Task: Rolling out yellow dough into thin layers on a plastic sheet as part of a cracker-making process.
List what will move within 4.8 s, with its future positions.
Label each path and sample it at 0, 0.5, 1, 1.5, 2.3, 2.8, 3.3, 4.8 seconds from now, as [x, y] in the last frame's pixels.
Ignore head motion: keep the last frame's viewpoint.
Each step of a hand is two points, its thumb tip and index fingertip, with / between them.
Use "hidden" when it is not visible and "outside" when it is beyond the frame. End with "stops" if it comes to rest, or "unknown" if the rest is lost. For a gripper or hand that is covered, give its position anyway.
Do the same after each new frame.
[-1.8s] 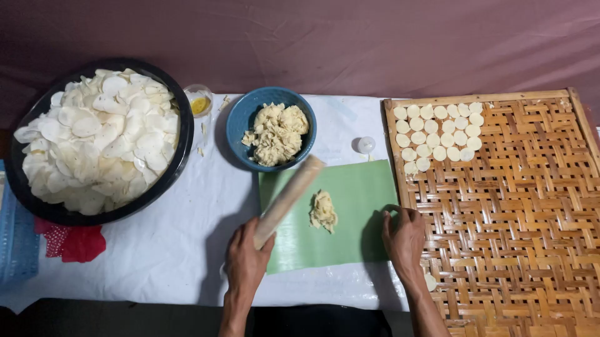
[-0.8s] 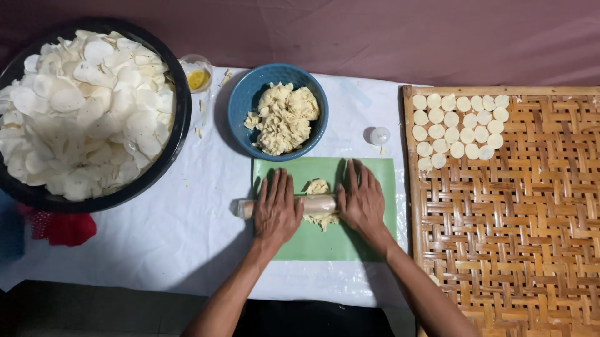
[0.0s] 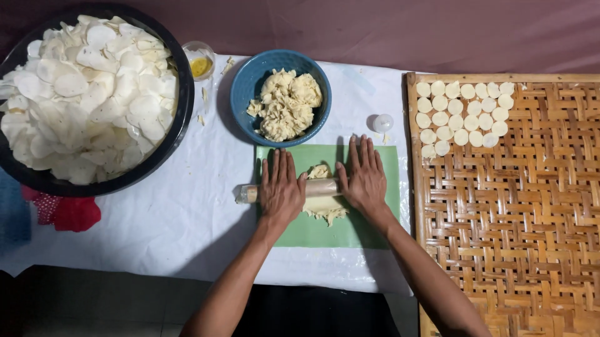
plastic-wrapped wooden rolling pin: [307, 189] [309, 202] [302, 225] [306, 228] [310, 212] [320, 210] [321, 242] [317, 213]
left hand: [305, 173]/[289, 153] [295, 180]/[284, 164] [297, 230]/[287, 207] [301, 245]/[290, 217] [296, 227]/[287, 206] [308, 227]/[300, 206] [313, 256]/[299, 228] [313, 195]/[290, 174]
right hand: [337, 164]/[353, 137] [344, 186]/[353, 168] [340, 214]/[354, 187] [343, 230]/[360, 203] [394, 213]/[406, 198] [403, 204]/[408, 194] [348, 239]/[356, 214] [335, 183]/[348, 155]

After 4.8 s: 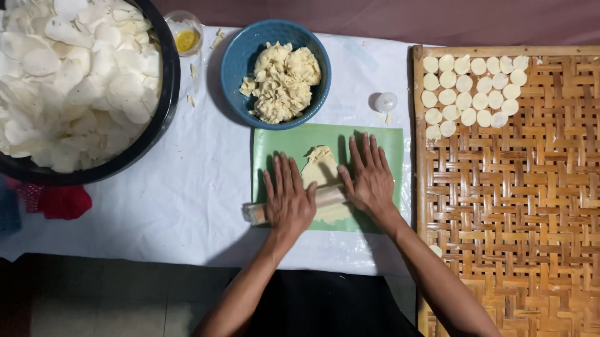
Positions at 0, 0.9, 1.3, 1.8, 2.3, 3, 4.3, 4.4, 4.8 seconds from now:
plastic-wrapped wooden rolling pin: [319, 198] [330, 210] [302, 173] [303, 155] [303, 165] [296, 174] [310, 172] [312, 174] [290, 179]
green plastic sheet: [327, 179] [327, 179] [328, 177] [307, 188] [285, 198] stops
large piece of yellow dough: [324, 185] [326, 185] [325, 181] [305, 194] [295, 203] [290, 202] [295, 197] [296, 197] [289, 199]
left hand: [315, 180]/[291, 158] [314, 239]/[313, 210] [285, 205]/[277, 181] [289, 184]/[281, 161] [289, 191]/[285, 164] [286, 178]/[259, 162] [288, 174]/[259, 161] [297, 187]/[272, 175] [276, 204]/[257, 198]
right hand: [338, 167]/[351, 138] [382, 151]/[387, 129] [391, 147]/[400, 136] [381, 177]/[386, 162] [324, 118]/[326, 112] [316, 132]/[324, 105] [306, 143]/[317, 116] [306, 145]/[317, 119] [295, 138]/[308, 112]

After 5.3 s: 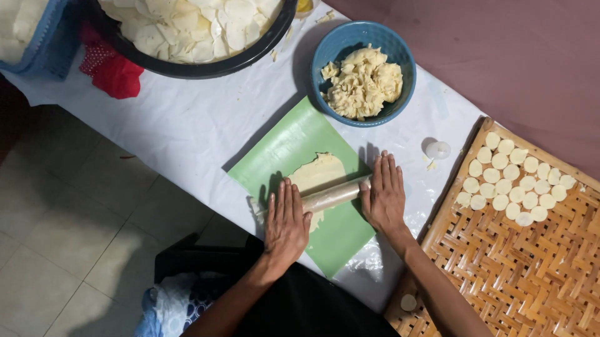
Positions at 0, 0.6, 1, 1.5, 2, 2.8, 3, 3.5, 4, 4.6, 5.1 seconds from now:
plastic-wrapped wooden rolling pin: [328, 198] [334, 209] [337, 212] [336, 213] [340, 215] [352, 202] [364, 218] [354, 219] [371, 207] [373, 206] [377, 196]
green plastic sheet: [318, 185] [318, 185] [318, 185] [318, 185] [314, 197] [350, 224] [339, 227] [344, 224] stops
large piece of yellow dough: [314, 190] [314, 200] [318, 203] [317, 201] [317, 203] [346, 227] [335, 230] [336, 224] [348, 224] stops
left hand: [308, 209]/[296, 185] [305, 191]/[282, 167] [317, 204]/[291, 180] [316, 216]/[292, 187] [321, 247]/[321, 219] [311, 215]/[327, 196] [323, 213]/[345, 204] [342, 234]/[344, 200] [375, 199]/[377, 173] [376, 206]/[378, 178] [389, 192]/[392, 161]
right hand: [362, 182]/[377, 155] [340, 170]/[363, 144] [345, 179]/[363, 152] [349, 184]/[361, 159] [380, 207]/[397, 191] [410, 295]/[397, 299] [371, 300]/[369, 307] [377, 233]/[401, 222] [396, 205]/[428, 196] [396, 203]/[430, 197] [409, 179]/[448, 179]

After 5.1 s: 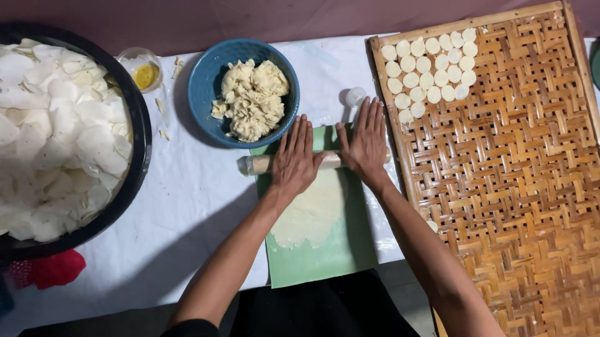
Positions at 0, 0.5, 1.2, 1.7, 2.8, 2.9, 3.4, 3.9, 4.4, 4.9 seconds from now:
plastic-wrapped wooden rolling pin: [320, 160] [323, 177] [318, 198] [319, 200] [315, 187] [319, 182] [323, 164] [302, 139] [287, 140] [299, 142]
green plastic sheet: [314, 204] [314, 204] [314, 204] [314, 204] [338, 179] [344, 175] [352, 173] [351, 173] [336, 153] [339, 143]
large piece of yellow dough: [309, 206] [309, 205] [306, 203] [306, 202] [328, 182] [334, 178] [341, 177] [342, 172] [330, 151] [332, 144]
left hand: [326, 150]/[309, 122] [316, 156]/[309, 131] [302, 211]/[293, 188] [290, 197]/[279, 175] [295, 211]/[285, 191] [300, 205]/[291, 185] [296, 181]/[292, 160] [305, 172]/[291, 171] [300, 171]/[284, 172] [303, 177]/[287, 174]
right hand: [335, 124]/[367, 98] [341, 139]/[367, 115] [335, 189]/[352, 162] [332, 172]/[351, 145] [376, 108]/[378, 105] [382, 104]/[384, 99] [394, 98]/[397, 105] [385, 96]/[389, 101] [379, 80]/[385, 83] [369, 60]/[375, 61]

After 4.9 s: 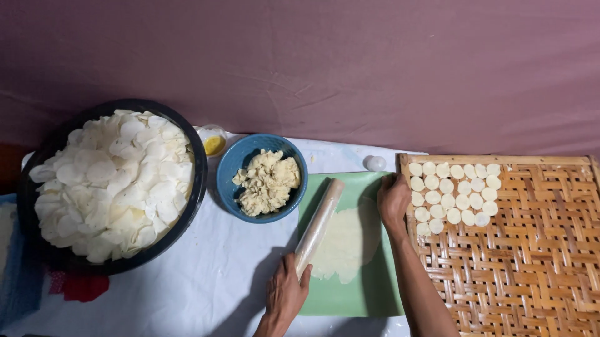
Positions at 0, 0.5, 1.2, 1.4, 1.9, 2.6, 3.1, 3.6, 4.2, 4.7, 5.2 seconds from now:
plastic-wrapped wooden rolling pin: [311, 236] [304, 234] [305, 246] [305, 246] [305, 246] [305, 246] [310, 237] [321, 238] [340, 233] [343, 232] [337, 239]
small pinch of yellow dough: hidden hidden hidden [260, 188] [266, 197] [381, 212] [371, 240] [366, 241] hidden hidden [359, 234]
left hand: [308, 269]/[294, 262] [298, 268]/[285, 250] [264, 207]/[248, 177] [260, 205]/[256, 180] [264, 207]/[258, 197] [288, 242]/[273, 215] [307, 262]/[296, 249] [310, 266]/[303, 246] [321, 240]/[329, 223] [340, 238]/[334, 214] [337, 239]/[328, 214]
right hand: [385, 179]/[391, 181] [278, 202]/[264, 186] [275, 187]/[264, 177] [263, 201]/[258, 181] [269, 200]/[271, 190] [383, 216]/[391, 207] [375, 244]/[379, 241] [370, 253]/[381, 237] [407, 224]/[407, 218] [374, 225]/[378, 217] [371, 229]/[379, 213]

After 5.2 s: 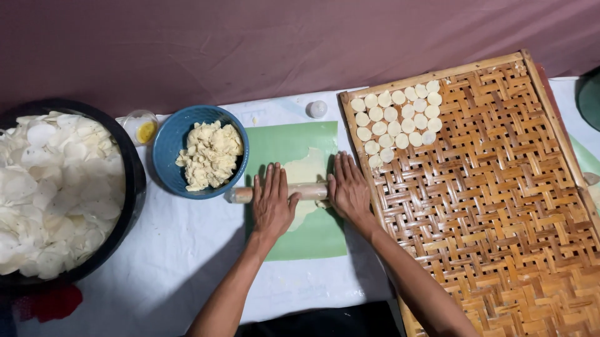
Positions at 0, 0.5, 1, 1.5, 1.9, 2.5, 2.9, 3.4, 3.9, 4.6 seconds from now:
plastic-wrapped wooden rolling pin: [296, 192] [292, 196] [287, 208] [290, 209] [291, 201] [291, 211] [285, 223] [284, 227] [284, 226] [280, 241]
small pinch of yellow dough: [321, 182] [319, 183] [317, 184] [321, 182] [322, 197] [322, 203] [322, 185] stops
left hand: [299, 192]/[284, 170] [309, 183]/[294, 161] [308, 204]/[299, 181] [312, 212]/[301, 189] [312, 194]/[302, 170] [307, 195]/[299, 173] [307, 227]/[300, 204] [309, 244]/[298, 218] [305, 229]/[293, 209] [299, 248]/[290, 224]
right hand: [330, 174]/[336, 155] [325, 187]/[336, 165] [324, 190]/[329, 166] [326, 201]/[337, 176] [323, 171]/[335, 148] [328, 181]/[346, 158] [327, 211]/[338, 186] [325, 226]/[335, 201] [325, 225]/[329, 203] [321, 234]/[330, 209]

